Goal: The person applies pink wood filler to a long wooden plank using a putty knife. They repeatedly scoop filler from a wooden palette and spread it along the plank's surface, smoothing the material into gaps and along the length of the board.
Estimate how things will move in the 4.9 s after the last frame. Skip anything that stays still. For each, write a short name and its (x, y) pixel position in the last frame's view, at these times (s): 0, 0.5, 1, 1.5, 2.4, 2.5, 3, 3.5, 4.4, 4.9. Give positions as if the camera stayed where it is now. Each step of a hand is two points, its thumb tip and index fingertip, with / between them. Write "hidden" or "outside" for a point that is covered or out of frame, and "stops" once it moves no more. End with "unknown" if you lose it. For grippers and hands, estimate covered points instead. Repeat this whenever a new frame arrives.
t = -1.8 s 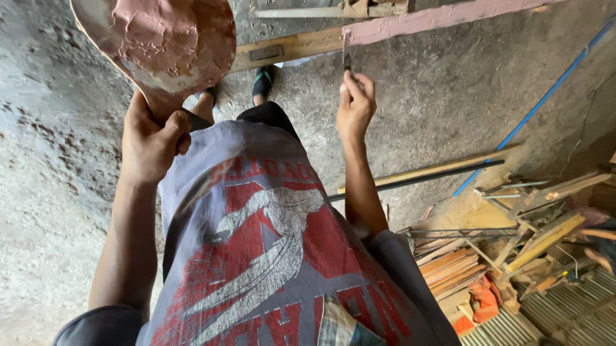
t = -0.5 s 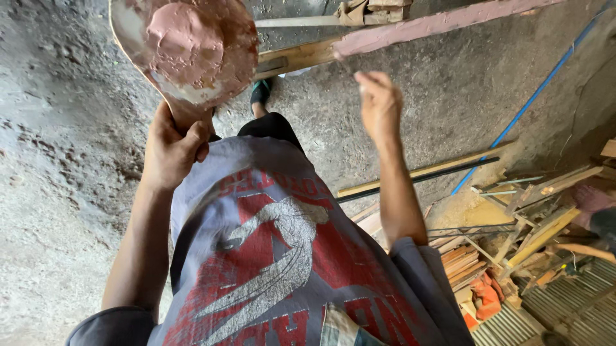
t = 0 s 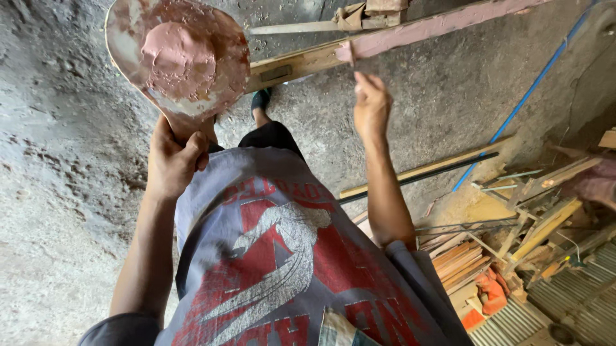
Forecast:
wooden palette with pink filler: (180, 62) (198, 59) (200, 59) (207, 49) (205, 52) (183, 44) (150, 47) (147, 44) (152, 52) (155, 49)
putty knife: (353, 62) (328, 91) (319, 88) (308, 102) (305, 87) (327, 83) (350, 81) (303, 92) (302, 83) (305, 108)
left hand: (199, 134)/(192, 115) (206, 132)/(201, 112) (205, 133)/(201, 109) (208, 126)/(203, 115) (204, 126)/(200, 112) (187, 125)/(184, 107) (166, 125)/(156, 112) (162, 126)/(154, 112) (167, 132)/(160, 114) (167, 133)/(159, 119)
right hand: (357, 84)/(354, 74) (326, 108)/(330, 95) (324, 115)/(324, 102) (323, 128)/(322, 118) (317, 114)/(317, 99) (332, 104)/(334, 90) (349, 108)/(352, 94) (317, 112)/(317, 99) (310, 111)/(309, 97) (307, 129)/(309, 119)

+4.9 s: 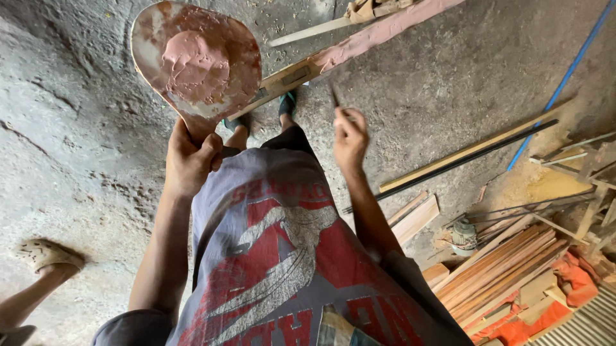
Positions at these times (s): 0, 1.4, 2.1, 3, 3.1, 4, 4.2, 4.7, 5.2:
wooden palette with pink filler: (196, 63) (191, 75) (191, 74) (186, 79) (201, 77) (224, 100) (194, 108) (171, 88) (169, 67)
putty knife: (334, 97) (351, 69) (321, 88) (292, 98) (281, 98) (301, 103) (323, 80) (327, 94) (298, 97)
left hand: (214, 136)/(207, 125) (211, 142)/(202, 129) (212, 140)/(203, 126) (206, 147)/(199, 136) (214, 147)/(208, 134) (246, 159)/(237, 150) (227, 162)/(217, 152) (199, 153)/(190, 145) (186, 140)/(180, 122)
right hand: (339, 117)/(339, 107) (354, 94)/(355, 80) (338, 111)/(333, 97) (314, 116)/(306, 104) (305, 117)/(296, 103) (323, 116)/(320, 106) (334, 95)/(333, 83) (334, 116)/(331, 103) (313, 121)/(308, 109)

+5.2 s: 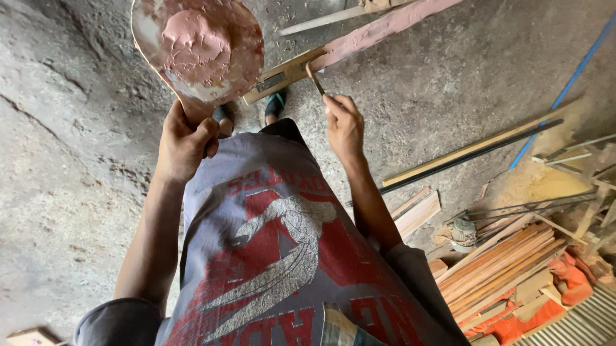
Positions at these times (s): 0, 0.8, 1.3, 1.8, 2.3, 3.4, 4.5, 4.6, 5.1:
wooden palette with pink filler: (198, 48) (172, 54) (177, 52) (178, 50) (152, 72) (240, 51) (190, 55) stops
putty knife: (318, 85) (308, 76) (314, 91) (333, 64) (343, 54) (293, 82) (312, 96) (320, 100) (303, 92)
left hand: (212, 122)/(205, 104) (195, 127)/(188, 107) (198, 126)/(191, 109) (197, 123)/(190, 106) (185, 138)/(175, 122) (236, 122)/(232, 109) (204, 126)/(199, 107) stops
right hand: (331, 109)/(327, 97) (319, 101)/(315, 88) (324, 114)/(323, 101) (354, 85)/(346, 74) (351, 77)/(348, 63) (319, 110)/(315, 98) (312, 117)/(314, 106) (324, 119)/(323, 109) (315, 114)/(313, 102)

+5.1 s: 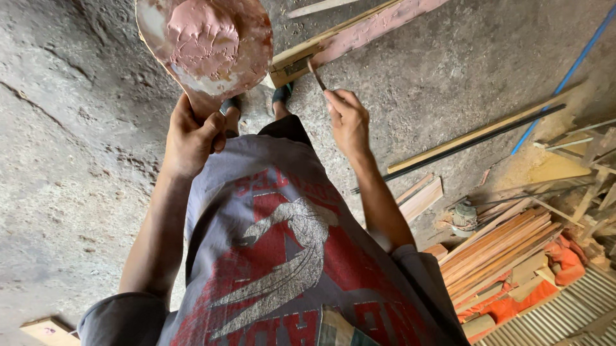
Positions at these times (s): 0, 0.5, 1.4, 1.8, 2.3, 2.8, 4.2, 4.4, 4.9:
wooden palette with pink filler: (204, 41) (195, 46) (199, 37) (211, 35) (253, 46) (264, 55) (190, 29) (186, 27) (186, 25)
putty knife: (319, 81) (366, 41) (349, 82) (325, 78) (295, 65) (284, 91) (342, 79) (329, 68) (340, 72)
left hand: (218, 116)/(212, 100) (213, 120)/(206, 101) (214, 116)/(206, 102) (221, 114)/(213, 98) (246, 121)/(242, 101) (253, 123)/(250, 109) (207, 106)/(198, 95) (204, 104)/(195, 91) (205, 104)/(197, 87)
right hand: (331, 104)/(329, 91) (368, 63)/(367, 51) (346, 100)/(347, 91) (331, 104)/(330, 90) (320, 88)/(314, 73) (315, 100)/(306, 91) (345, 100)/(349, 86) (335, 90)/(337, 76) (339, 94)/(341, 79)

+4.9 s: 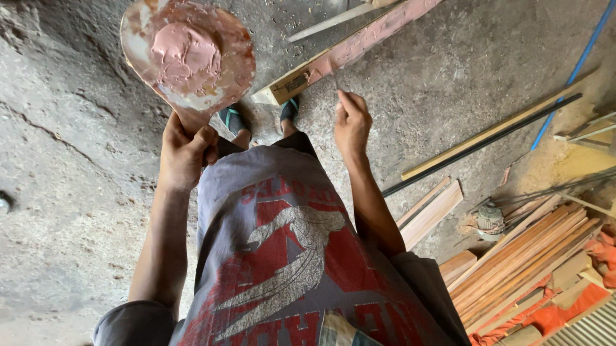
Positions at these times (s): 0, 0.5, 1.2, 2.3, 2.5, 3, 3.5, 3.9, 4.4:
wooden palette with pink filler: (188, 58) (185, 60) (178, 64) (235, 80) (204, 77) (193, 70) (191, 69) (190, 71) (196, 68)
putty knife: (337, 84) (326, 78) (304, 92) (270, 107) (314, 84) (332, 92) (299, 95) (317, 99) (305, 101)
left hand: (210, 127)/(201, 113) (209, 128)/(200, 115) (204, 131)/(194, 116) (242, 144)/(238, 130) (221, 138)/(215, 126) (214, 137)/(206, 121) stops
right hand: (338, 105)/(338, 90) (345, 94)/(339, 85) (316, 116)/(311, 98) (297, 122)/(291, 111) (328, 105)/(324, 93) (339, 114)/(337, 101) (312, 120)/(306, 104) (316, 121)/(317, 107) (315, 125)/(312, 110)

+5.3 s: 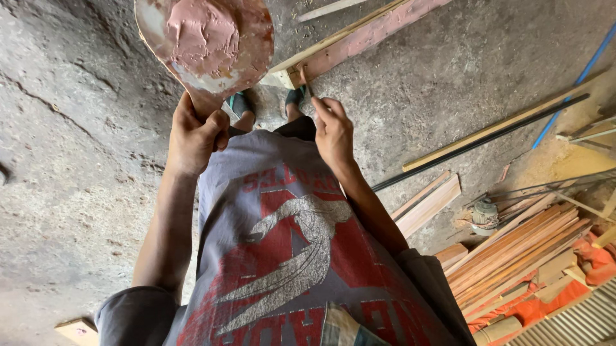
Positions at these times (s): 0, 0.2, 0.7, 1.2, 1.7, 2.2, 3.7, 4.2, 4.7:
wooden palette with pink filler: (204, 39) (204, 38) (190, 44) (190, 40) (188, 40) (195, 40) outside outside outside
putty knife: (309, 88) (300, 98) (339, 61) (297, 92) (319, 98) (342, 69) (446, 30) outside outside
left hand: (222, 112)/(214, 95) (220, 112)/(213, 93) (213, 117)/(205, 99) (213, 113)/(205, 95) (212, 113)/(202, 99) (216, 114)/(207, 98) (214, 74)/(201, 58) outside outside
right hand: (317, 115)/(315, 98) (318, 119)/(313, 105) (344, 86)/(340, 69) (312, 115)/(306, 98) (322, 117)/(320, 103) (338, 97)/(340, 83) (440, 45)/(450, 33) outside outside

